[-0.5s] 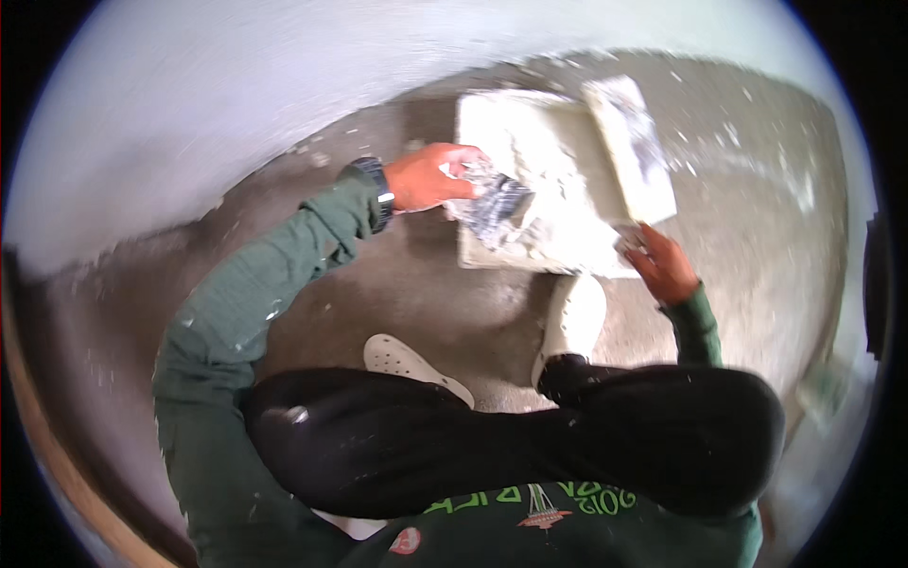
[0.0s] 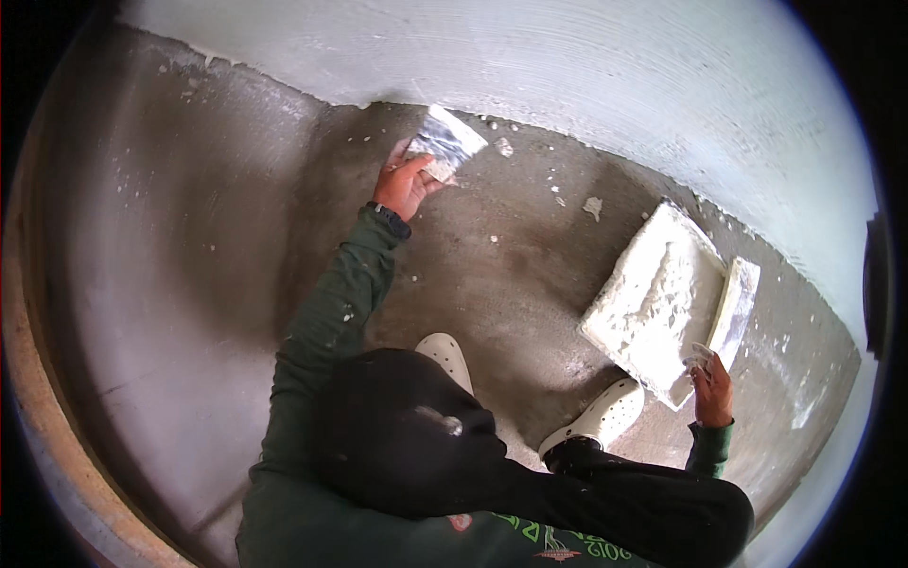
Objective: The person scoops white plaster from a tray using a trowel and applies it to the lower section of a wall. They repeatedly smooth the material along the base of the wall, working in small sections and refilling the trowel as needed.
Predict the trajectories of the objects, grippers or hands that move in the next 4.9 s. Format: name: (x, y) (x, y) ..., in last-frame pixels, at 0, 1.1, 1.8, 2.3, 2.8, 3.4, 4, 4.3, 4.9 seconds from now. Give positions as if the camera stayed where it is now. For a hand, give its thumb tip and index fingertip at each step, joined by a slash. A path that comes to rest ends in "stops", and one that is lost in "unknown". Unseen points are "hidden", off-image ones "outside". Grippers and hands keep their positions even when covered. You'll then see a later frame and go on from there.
small metal putty scraper: (444, 143) (363, 103) (413, 120) (398, 105) (373, 121) (333, 122) (346, 111) (330, 102) (336, 95)
plaster-covered scraper blade: (699, 356) (691, 350) (686, 357) (680, 351) (682, 349) (671, 342) stops
left hand: (432, 159)/(433, 141) (363, 101)/(367, 98) (403, 122)/(405, 119) (396, 98)/(403, 97) (365, 126)/(368, 118) (322, 127)/(327, 119) (332, 111)/(337, 106) (317, 102)/(320, 98) (324, 99)/(329, 95)
right hand: (697, 371)/(697, 350) (689, 360)/(687, 341) (684, 366)/(683, 347) (680, 361)/(677, 341) (680, 357)/(677, 338) (673, 350)/(670, 331) (675, 358)/(671, 339) (674, 359)/(670, 341) (670, 352)/(668, 335)

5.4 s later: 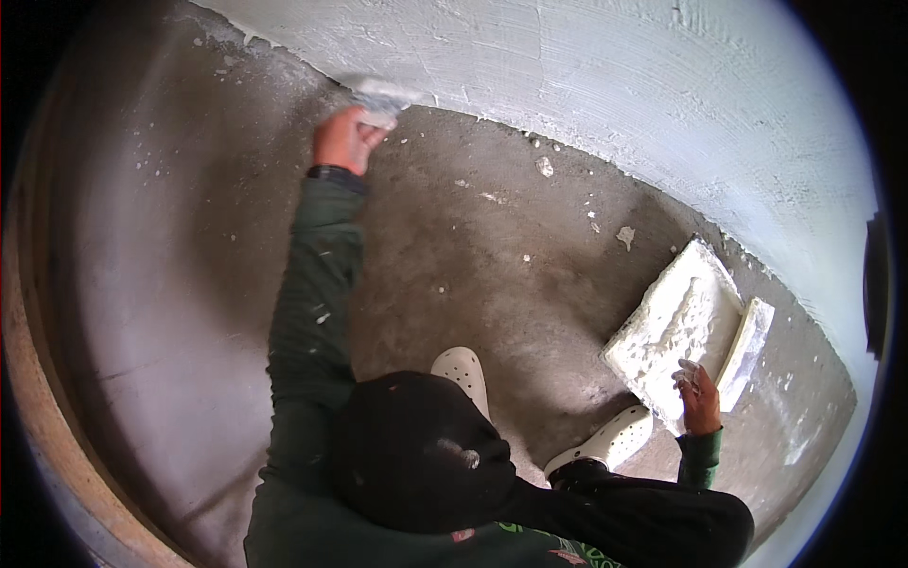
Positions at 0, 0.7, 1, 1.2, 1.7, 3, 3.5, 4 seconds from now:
small metal putty scraper: (382, 99) (383, 16) (430, 116) (461, 95) (582, 160) (744, 372) (736, 359) hidden
plaster-covered scraper blade: (685, 373) (691, 385) (695, 387) (693, 392) (745, 382) (755, 378) (753, 372) hidden
left hand: (365, 105)/(374, 100) (365, 28)/(375, 23) (419, 108)/(425, 106) (434, 85)/(438, 84) (563, 158)/(560, 135) (742, 356)/(768, 344) (662, 236)/(665, 204) (668, 282)/(665, 277)
right hand: (683, 383)/(683, 365) (689, 394)/(690, 376) (691, 395)/(693, 376) (689, 398)/(690, 379) (738, 395)/(742, 384) (747, 385)/(761, 378) (745, 378)/(757, 381) (710, 428)/(717, 422)

